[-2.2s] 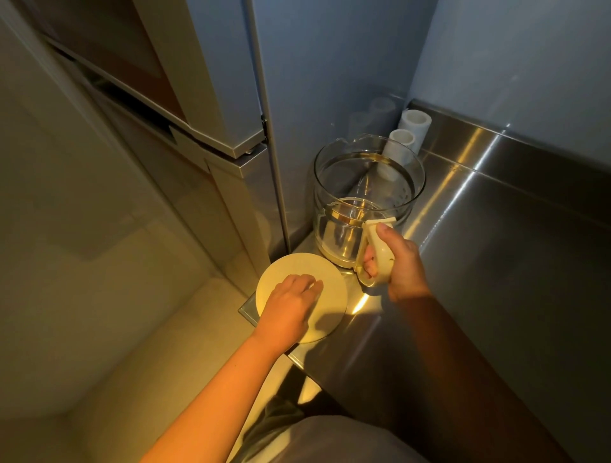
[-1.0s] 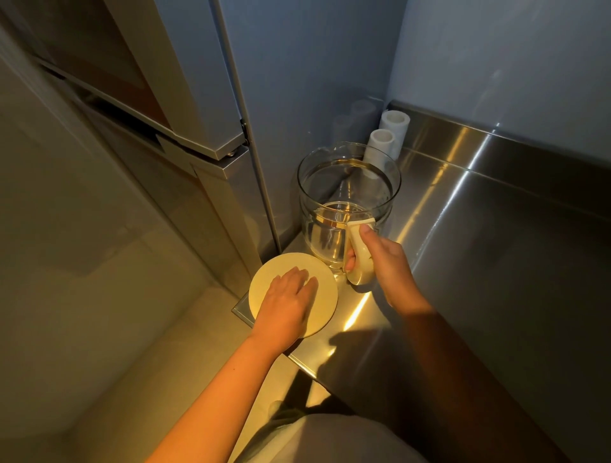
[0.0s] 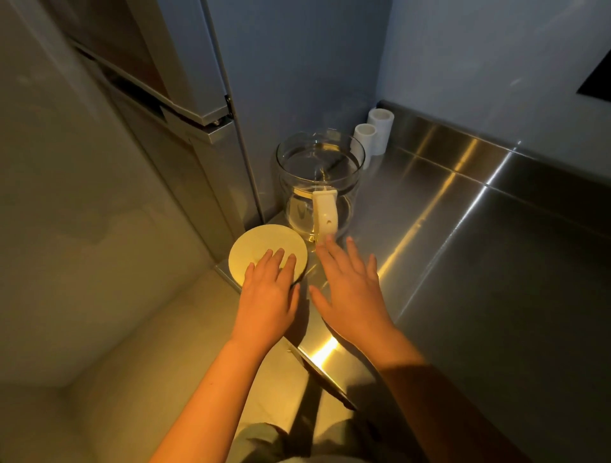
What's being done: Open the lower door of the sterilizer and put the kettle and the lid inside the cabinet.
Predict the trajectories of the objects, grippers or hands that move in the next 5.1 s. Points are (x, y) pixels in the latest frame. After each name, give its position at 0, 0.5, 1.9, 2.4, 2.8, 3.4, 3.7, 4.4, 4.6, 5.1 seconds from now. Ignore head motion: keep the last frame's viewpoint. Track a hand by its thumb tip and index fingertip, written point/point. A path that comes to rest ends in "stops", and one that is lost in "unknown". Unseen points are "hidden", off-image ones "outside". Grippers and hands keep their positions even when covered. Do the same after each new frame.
left hand: (293, 292)/(288, 262) (214, 323)/(211, 289) (115, 223)/(123, 192) (93, 200)/(107, 172) (88, 204)/(102, 179) (127, 165)/(135, 139) (139, 145)/(145, 117) (129, 113)/(136, 86) (134, 119)/(142, 93) (117, 128)/(124, 106)
right hand: (308, 278)/(316, 233) (227, 317)/(231, 273) (123, 221)/(140, 187) (97, 204)/(120, 176) (72, 185)/(96, 161) (119, 152)/(137, 128) (134, 140)/(150, 118) (127, 119)/(144, 96) (127, 116)/(143, 94) (113, 105)/(127, 82)

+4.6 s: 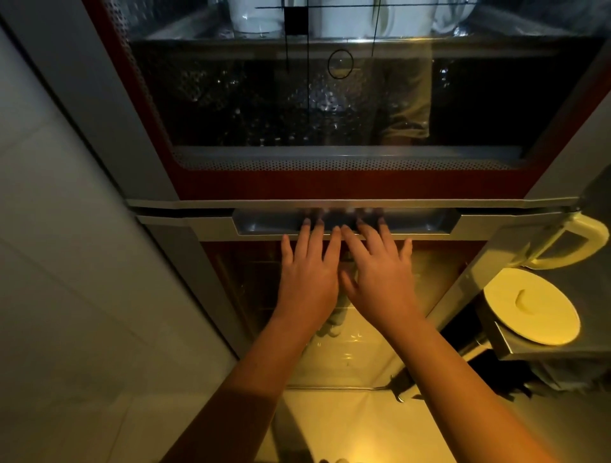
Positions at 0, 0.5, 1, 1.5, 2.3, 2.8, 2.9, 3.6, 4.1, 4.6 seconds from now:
lower glass door of the sterilizer: (344, 305) (344, 310) (342, 314) (339, 317) (342, 317) (343, 318) (344, 319) (344, 364) (337, 375) (332, 389)
left hand: (336, 259)/(334, 222) (303, 287)/(301, 252) (281, 317)/(277, 269) (262, 315)/(256, 266) (202, 279)/(190, 228) (169, 296)/(135, 238) (174, 295)/(135, 234) (194, 353)/(136, 271) (200, 376)/(166, 297) (211, 395)/(169, 316)
right hand: (335, 261)/(343, 221) (304, 258)/(306, 218) (296, 268)/(301, 219) (292, 270)/(301, 219) (288, 264)/(294, 216) (291, 264)/(295, 216) (292, 265)/(296, 216) (298, 344)/(300, 287) (279, 375)/(287, 311) (198, 394)/(195, 319)

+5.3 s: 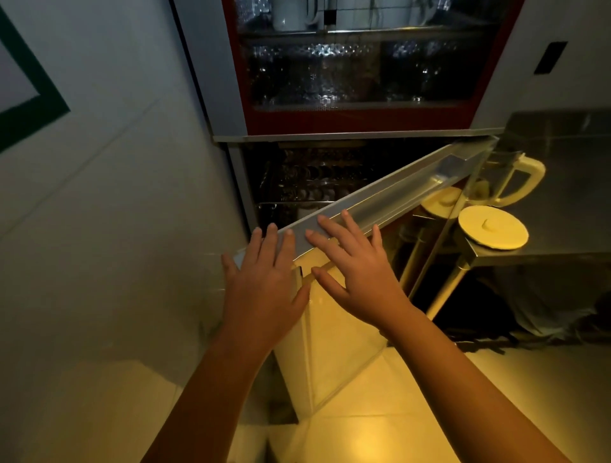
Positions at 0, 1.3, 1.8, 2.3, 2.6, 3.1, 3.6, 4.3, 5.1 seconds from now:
lower glass door of the sterilizer: (358, 296) (422, 344) (478, 376) (489, 377) (498, 378) (500, 368) (507, 364) (499, 209) (499, 209)
left hand: (313, 270)/(289, 219) (469, 363)/(488, 310) (598, 391)/(606, 333) outside outside (560, 299)/(588, 255) (533, 261)/(559, 220) (569, 186)/(596, 152) (577, 132)/(596, 102)
right hand: (309, 263)/(307, 226) (487, 358)/(461, 316) (607, 389)/(570, 339) outside outside outside (534, 273)/(561, 221) (572, 195)/(581, 152) (571, 148)/(585, 118)

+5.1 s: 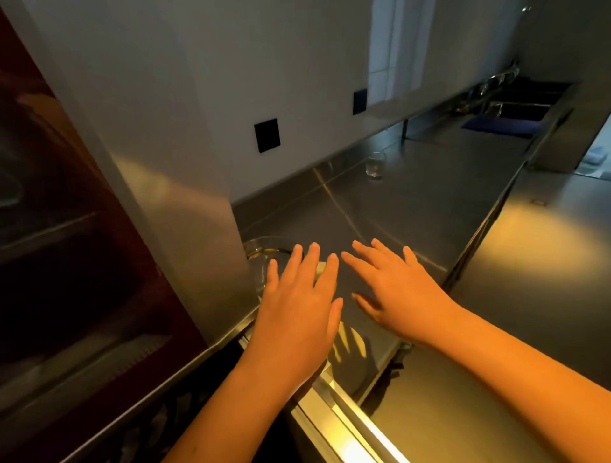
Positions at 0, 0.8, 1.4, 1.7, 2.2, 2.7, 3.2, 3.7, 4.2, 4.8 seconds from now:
glass kettle with cream handle: (265, 267) (265, 267) (258, 277) (258, 278) (279, 251) (337, 226) (379, 188) (363, 183) (357, 210) (238, 338)
left hand: (342, 286)/(336, 236) (323, 265)/(314, 223) (321, 269)/(312, 228) (320, 268)/(313, 227) (328, 263)/(320, 224) (312, 220)/(315, 198) (303, 237)/(321, 240) (275, 242)/(315, 255) (243, 315)/(311, 308) outside
right hand: (346, 289)/(336, 242) (318, 279)/(311, 248) (306, 258)/(313, 271) (313, 258)/(321, 269) (338, 239)/(334, 250) (407, 207)/(406, 215) (475, 168)/(475, 175) (508, 126)/(499, 136) (603, 114)/(574, 128) unknown

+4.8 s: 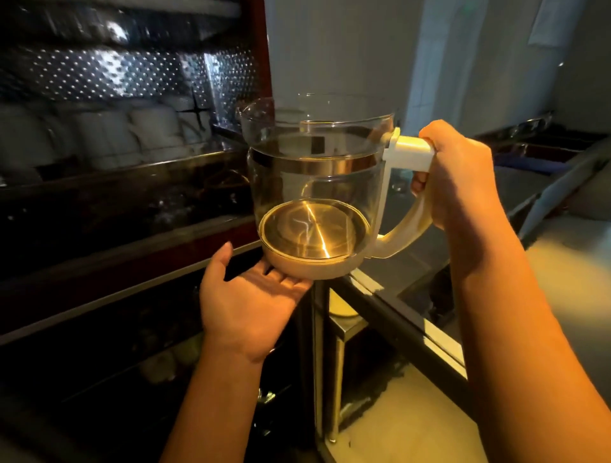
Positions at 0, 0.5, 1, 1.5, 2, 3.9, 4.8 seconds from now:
glass kettle with cream handle: (318, 189) (216, 275) (144, 330) (157, 322) (173, 330) (172, 372) (157, 355)
left hand: (245, 237)/(291, 245) (142, 335)/(211, 319) (65, 403)/(152, 369) (80, 399)/(156, 369) (107, 403)/(170, 372) (118, 419)/(168, 388) (103, 391)/(156, 364)
right hand: (422, 128)/(411, 138) (337, 195)/(329, 205) (271, 255)/(265, 276) (257, 258)/(253, 275) (261, 271)/(258, 281) (244, 310)/(241, 320) (218, 288)/(216, 300)

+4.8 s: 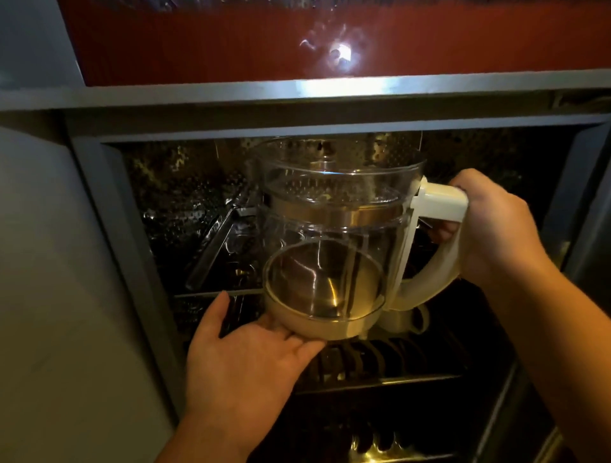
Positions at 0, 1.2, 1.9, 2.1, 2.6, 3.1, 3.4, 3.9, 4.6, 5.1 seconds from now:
glass kettle with cream handle: (332, 239) (262, 216) (255, 211) (256, 212) (281, 199) stops
left hand: (231, 285)/(305, 289) (218, 252)/(277, 258) (221, 263)/(252, 281) (219, 265)/(245, 277) (277, 245)/(275, 228) (332, 258)/(315, 217) (356, 294)/(333, 242) (458, 259)/(403, 188) outside outside
right hand: (444, 185)/(439, 201) (347, 164)/(351, 174) (329, 163)/(331, 178) (324, 167)/(322, 181) (315, 233)/(334, 204) (338, 263)/(343, 226) (374, 303)/(374, 241) (465, 356)/(449, 262) outside unknown

